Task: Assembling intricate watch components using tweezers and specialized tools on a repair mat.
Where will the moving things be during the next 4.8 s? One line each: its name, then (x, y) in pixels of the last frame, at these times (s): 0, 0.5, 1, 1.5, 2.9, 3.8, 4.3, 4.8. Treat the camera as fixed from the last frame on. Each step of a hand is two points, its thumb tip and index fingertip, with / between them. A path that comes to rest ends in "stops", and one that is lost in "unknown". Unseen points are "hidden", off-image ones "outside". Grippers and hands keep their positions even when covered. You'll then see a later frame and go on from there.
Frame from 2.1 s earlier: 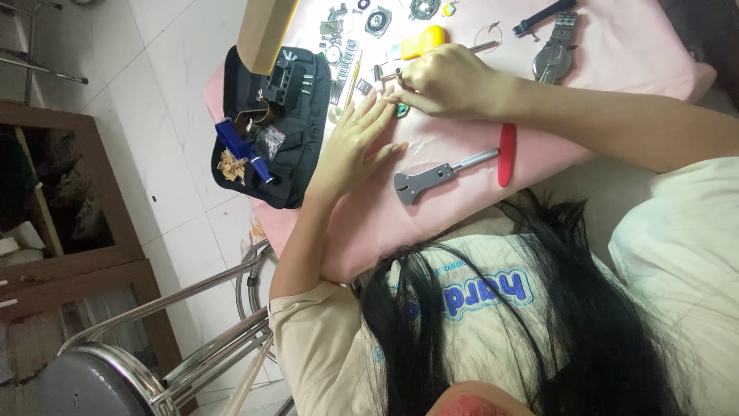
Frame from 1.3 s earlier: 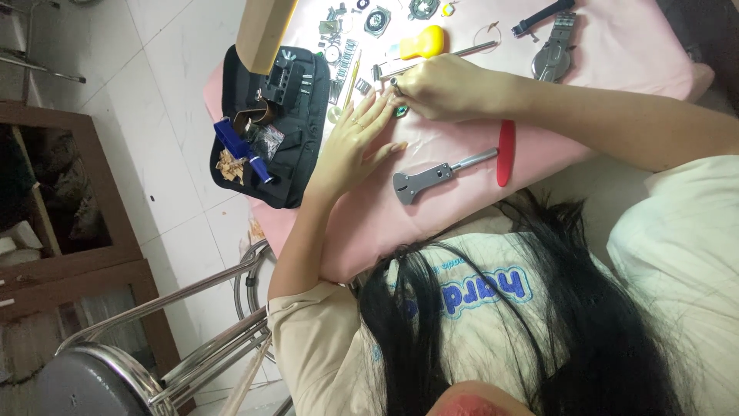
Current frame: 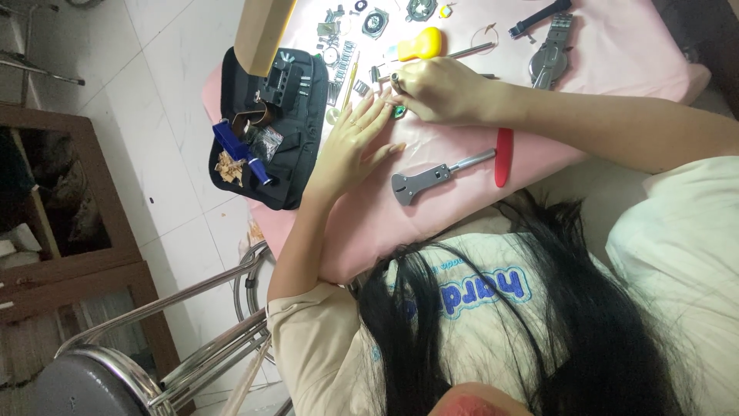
right hand: (398, 96)/(412, 90) (401, 100)/(412, 95) (396, 104)/(410, 88) (393, 85)/(394, 68) (403, 87)/(403, 89) (401, 94)/(403, 93) (402, 96)/(404, 93) (410, 90)/(409, 88)

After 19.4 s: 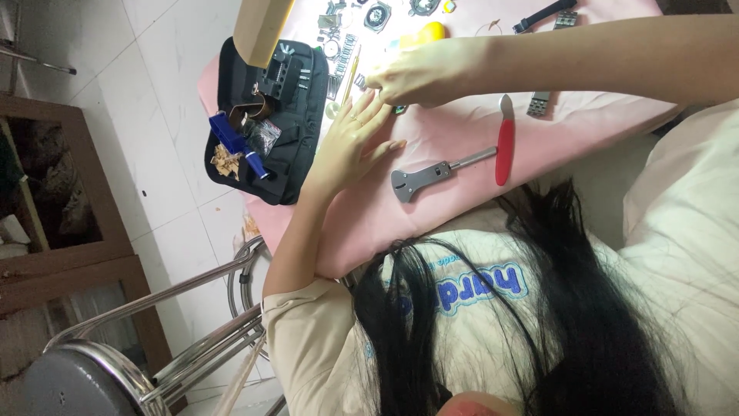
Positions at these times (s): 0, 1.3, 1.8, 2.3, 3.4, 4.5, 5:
right hand: (408, 86)/(398, 92) (400, 93)/(393, 95) (403, 95)/(403, 95) (401, 93)/(402, 94) (405, 93)/(410, 96) (397, 96)/(396, 93) (399, 92)/(401, 92)

